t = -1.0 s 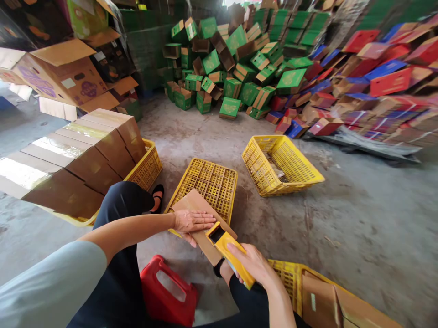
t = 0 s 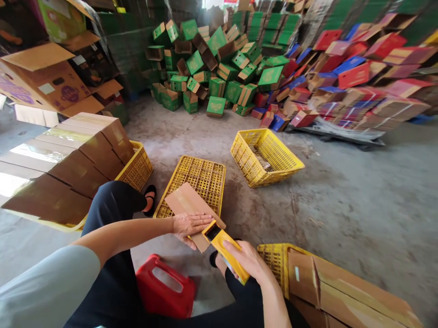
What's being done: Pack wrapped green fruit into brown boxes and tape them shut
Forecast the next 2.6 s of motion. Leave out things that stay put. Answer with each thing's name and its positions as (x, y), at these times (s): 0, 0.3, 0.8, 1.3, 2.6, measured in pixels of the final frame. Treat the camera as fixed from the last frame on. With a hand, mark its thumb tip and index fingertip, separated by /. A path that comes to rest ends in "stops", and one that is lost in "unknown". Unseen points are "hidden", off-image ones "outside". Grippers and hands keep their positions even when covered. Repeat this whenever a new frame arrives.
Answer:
yellow tape dispenser: (229, 252) (232, 257) (236, 260) (247, 270) (264, 294)
left hand: (197, 248)/(213, 224) (197, 248)/(213, 224) (198, 242)/(213, 223) (197, 246)/(214, 227) (203, 254)/(220, 238)

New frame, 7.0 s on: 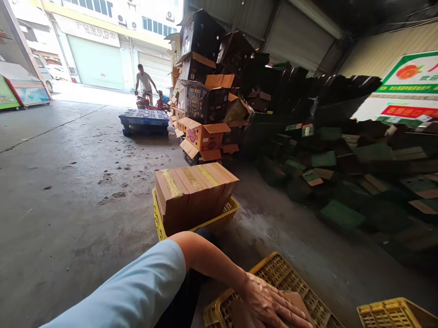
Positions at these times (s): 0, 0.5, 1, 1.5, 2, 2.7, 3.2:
small brown cardboard box: (274, 313) outside outside outside outside outside outside

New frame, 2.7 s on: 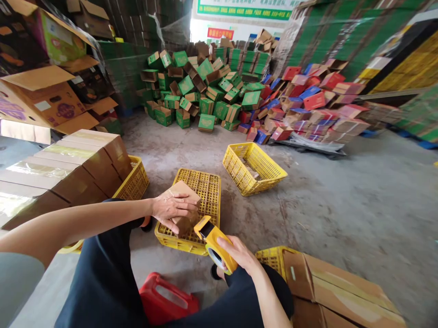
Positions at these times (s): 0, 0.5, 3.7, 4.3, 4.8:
small brown cardboard box: (181, 206) (182, 208) (188, 226) stops
yellow tape dispenser: (216, 245) (226, 260) (201, 225) (207, 228) (206, 227)
left hand: (179, 235)/(195, 219) (179, 236)/(196, 220) (178, 236)/(186, 209) (181, 237)/(189, 212) (183, 241)/(193, 213)
right hand: (218, 236)/(216, 247) (229, 254)/(224, 261) (195, 219)/(201, 226) (201, 218)/(207, 228) (200, 217)/(206, 228)

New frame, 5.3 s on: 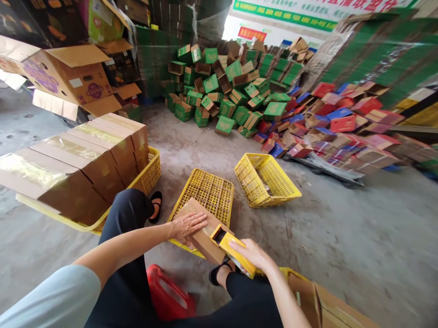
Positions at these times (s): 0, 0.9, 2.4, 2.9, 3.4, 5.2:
small brown cardboard box: (202, 230) (204, 231) (201, 215) stops
yellow tape dispenser: (233, 251) (244, 263) (236, 262) (239, 268) (241, 275) (221, 257)
left hand: (194, 247)/(208, 223) (201, 254)/(216, 232) (203, 248)/(216, 227) (204, 256)/(220, 234) (206, 263)/(223, 242) (205, 267)/(220, 247)
right hand: (231, 242)/(237, 253) (240, 252)/(245, 264) (237, 252)/(238, 264) unknown

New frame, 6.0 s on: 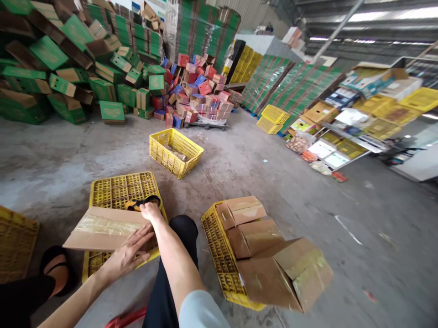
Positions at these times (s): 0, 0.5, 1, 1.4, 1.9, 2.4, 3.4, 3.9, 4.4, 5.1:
small brown cardboard box: (111, 231) (114, 233) (115, 250) (116, 238) (115, 236) (117, 236) (121, 236) (116, 235) (119, 237) (119, 238)
right hand: (142, 204)/(143, 207) (143, 226)/(144, 222) unknown

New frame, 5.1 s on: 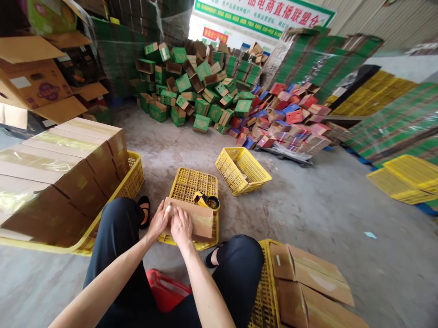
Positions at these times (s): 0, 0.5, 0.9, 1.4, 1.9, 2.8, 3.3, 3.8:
left hand: (169, 207)/(171, 203) (185, 224)/(186, 211) (185, 222)/(187, 211) (175, 212)/(174, 203) (161, 198)/(171, 198) (173, 210)/(170, 199) (170, 207)/(164, 198) (162, 202)/(165, 199)
right hand: (175, 216)/(174, 206) (205, 225)/(209, 217) (203, 223)/(206, 215) (185, 232)/(197, 220) (159, 223)/(162, 211) (207, 230)/(211, 227) (206, 224)/(212, 219) (207, 222)/(213, 216)

